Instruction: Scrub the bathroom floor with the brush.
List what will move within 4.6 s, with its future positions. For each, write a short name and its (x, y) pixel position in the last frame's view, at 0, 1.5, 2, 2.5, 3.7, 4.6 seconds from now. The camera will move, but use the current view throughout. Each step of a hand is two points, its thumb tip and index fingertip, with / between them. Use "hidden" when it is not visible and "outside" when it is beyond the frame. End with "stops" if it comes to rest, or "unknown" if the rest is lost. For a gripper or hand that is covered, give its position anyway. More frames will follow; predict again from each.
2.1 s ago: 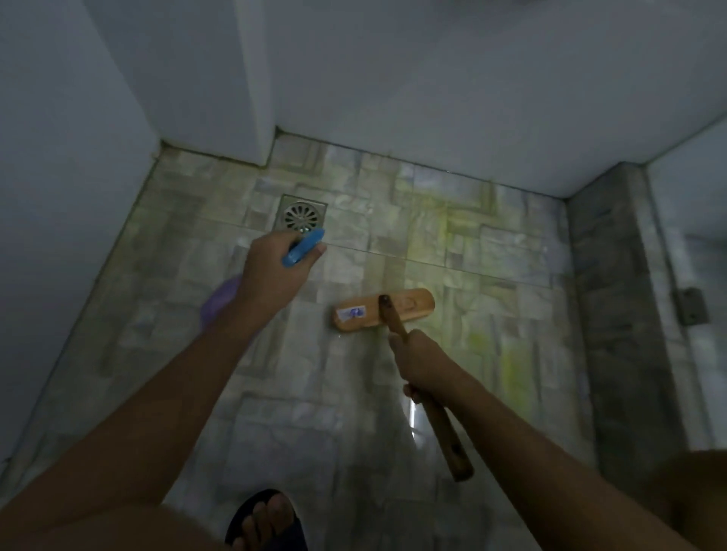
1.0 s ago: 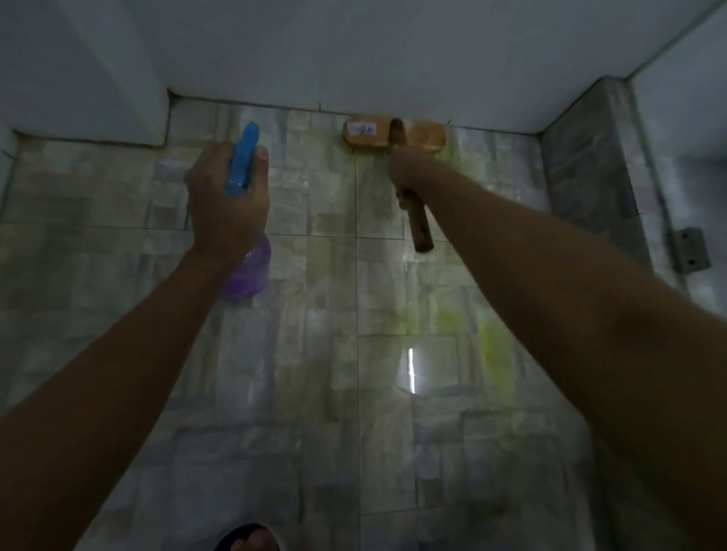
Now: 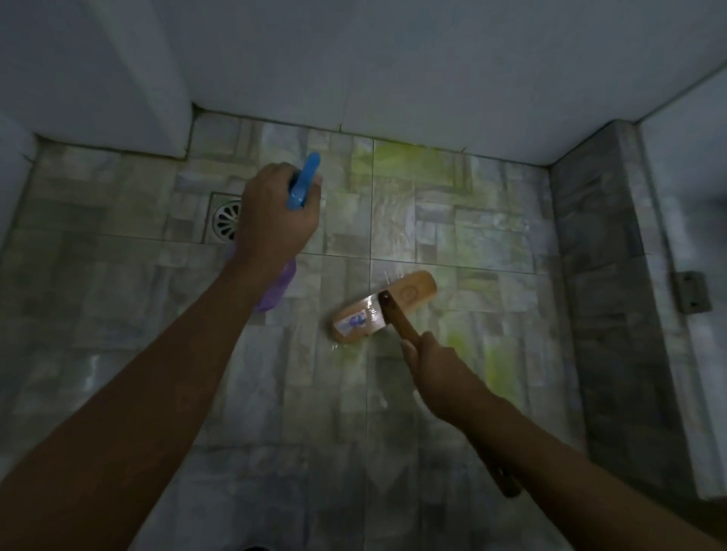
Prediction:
wooden scrub brush: (391, 309) (505, 175) (395, 219) (356, 177) (343, 171) (394, 168)
purple spray bottle with blue nozzle: (276, 284) (251, 260) (254, 261) (248, 266) (236, 264) (219, 240)
left hand: (314, 178)/(297, 199) (261, 145)/(252, 174) (280, 150)/(265, 183) (259, 154)/(249, 179) (238, 151)/(235, 173) (332, 184)/(303, 197)
right hand: (404, 342)/(412, 359) (484, 180)/(477, 207) (404, 237)/(403, 260) (360, 194)/(359, 199) (345, 187)/(350, 204) (393, 186)/(396, 206)

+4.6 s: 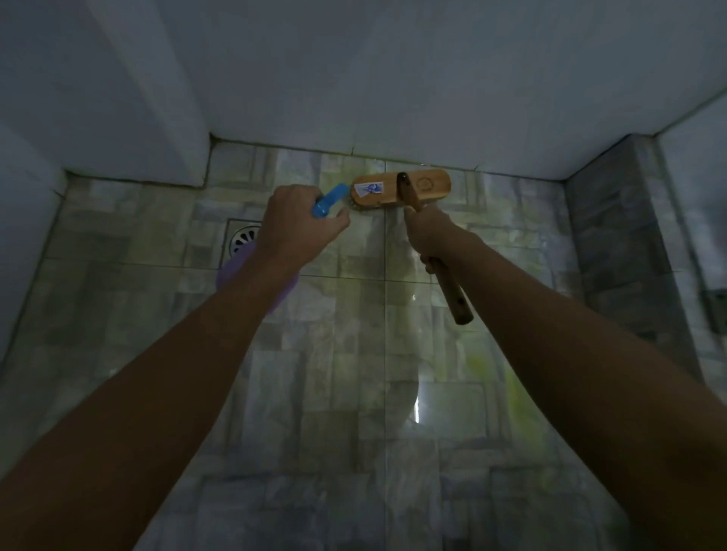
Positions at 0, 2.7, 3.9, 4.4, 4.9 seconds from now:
wooden scrub brush: (407, 191) (405, 203) (529, 235) (537, 200) (555, 413)
purple spray bottle with blue nozzle: (236, 268) (265, 294) (369, 249) (360, 248) (363, 267)
left hand: (346, 209)/(318, 223) (294, 187)/(282, 213) (419, 162)/(394, 189) (408, 156)/(383, 183) (474, 293)/(437, 288)
right hand: (406, 208)/(410, 227) (410, 218)/(406, 232) (530, 250)/(520, 270) (532, 229)/(521, 242) (560, 440)/(556, 474)

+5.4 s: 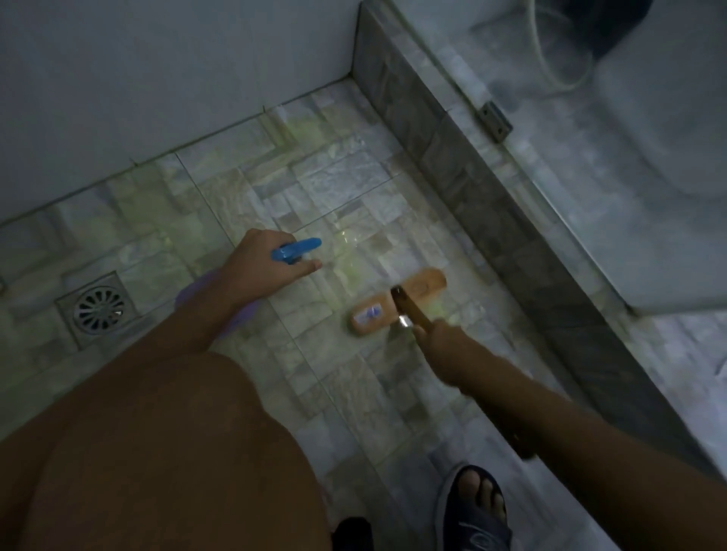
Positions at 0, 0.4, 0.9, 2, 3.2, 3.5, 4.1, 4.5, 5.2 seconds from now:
wooden scrub brush: (404, 303) (347, 213) (383, 275) (455, 294) (405, 310) (387, 292) (300, 391) (313, 380) (273, 317)
purple spray bottle with blue nozzle: (201, 291) (198, 295) (210, 295) (321, 259) (243, 362) (231, 435) outside outside (121, 550)
left hand: (318, 260)/(286, 268) (309, 256)/(283, 263) (329, 265)/(294, 272) (418, 240)/(392, 250) (346, 311)/(316, 316) (327, 356)/(298, 367) (221, 478)/(199, 517) (57, 496)/(64, 520) (19, 489)/(39, 506)
right hand: (417, 328)/(423, 346) (353, 235)/(359, 244) (388, 295)/(397, 309) (468, 320)/(466, 336) (423, 331)/(424, 342) (401, 311)/(404, 311) (322, 411)/(337, 407) (329, 395)/(352, 405) (294, 337)/(317, 341)

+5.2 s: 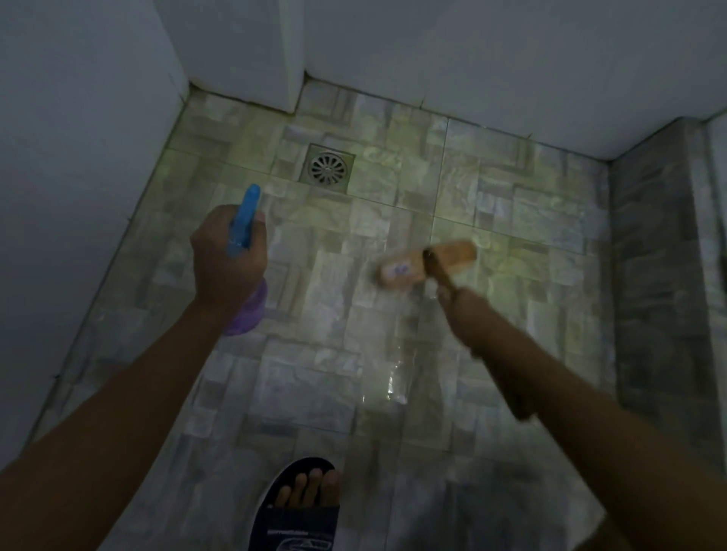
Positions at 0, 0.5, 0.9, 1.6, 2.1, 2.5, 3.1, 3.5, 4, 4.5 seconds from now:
wooden scrub brush: (434, 266) (348, 257) (376, 199) (503, 324) (528, 327) (482, 276) (467, 227) (522, 220) (413, 226) (412, 226)
purple spray bottle with blue nozzle: (250, 307) (249, 305) (251, 318) (342, 317) (367, 318) (331, 299) (333, 295) (323, 295) (307, 289) (259, 296)
left hand: (252, 214)/(245, 235) (253, 215)/(246, 233) (258, 224)/(253, 239) (441, 287)/(413, 303) (416, 241)/(396, 260) (377, 209)/(355, 229) (385, 211)/(363, 229) (359, 202)/(340, 222) (358, 207)/(332, 223) (301, 190)/(272, 216)
right hand: (438, 291)/(444, 312) (358, 281)/(364, 297) (375, 218)/(374, 229) (505, 343)/(505, 367) (529, 345)/(530, 371) (483, 297)/(476, 318) (473, 248)/(465, 262) (516, 231)/(512, 252) (417, 254)/(419, 260) (412, 243)/(413, 257)

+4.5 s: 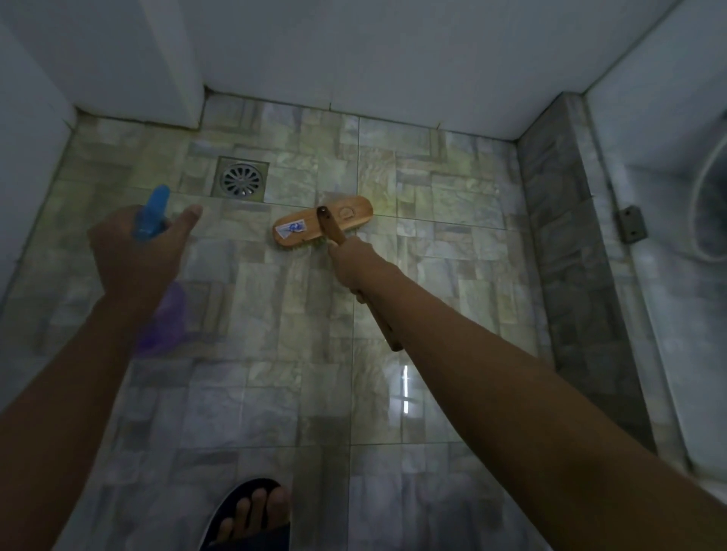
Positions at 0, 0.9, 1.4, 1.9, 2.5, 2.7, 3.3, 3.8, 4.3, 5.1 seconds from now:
wooden scrub brush: (328, 224) (326, 222) (319, 239) (198, 199) (207, 183) (185, 167) (373, 210) (397, 255) (440, 251) outside
purple spray bottle with blue nozzle: (165, 318) (160, 316) (142, 313) (55, 309) (50, 314) (54, 316) (224, 295) (290, 310) (294, 318) hidden
left hand: (193, 201)/(169, 232) (198, 203)/(174, 235) (162, 195)/(140, 228) outside outside outside (211, 213)/(203, 238) (292, 260)/(282, 259) (290, 237)/(286, 261) unknown
right hand: (329, 240)/(336, 254) (329, 238)/(333, 251) (326, 256)/(334, 264) (219, 226)/(227, 230) (219, 200)/(240, 218) (190, 188)/(203, 200) (374, 241)/(377, 264) (395, 282)/(395, 303) (434, 285)/(425, 309) outside

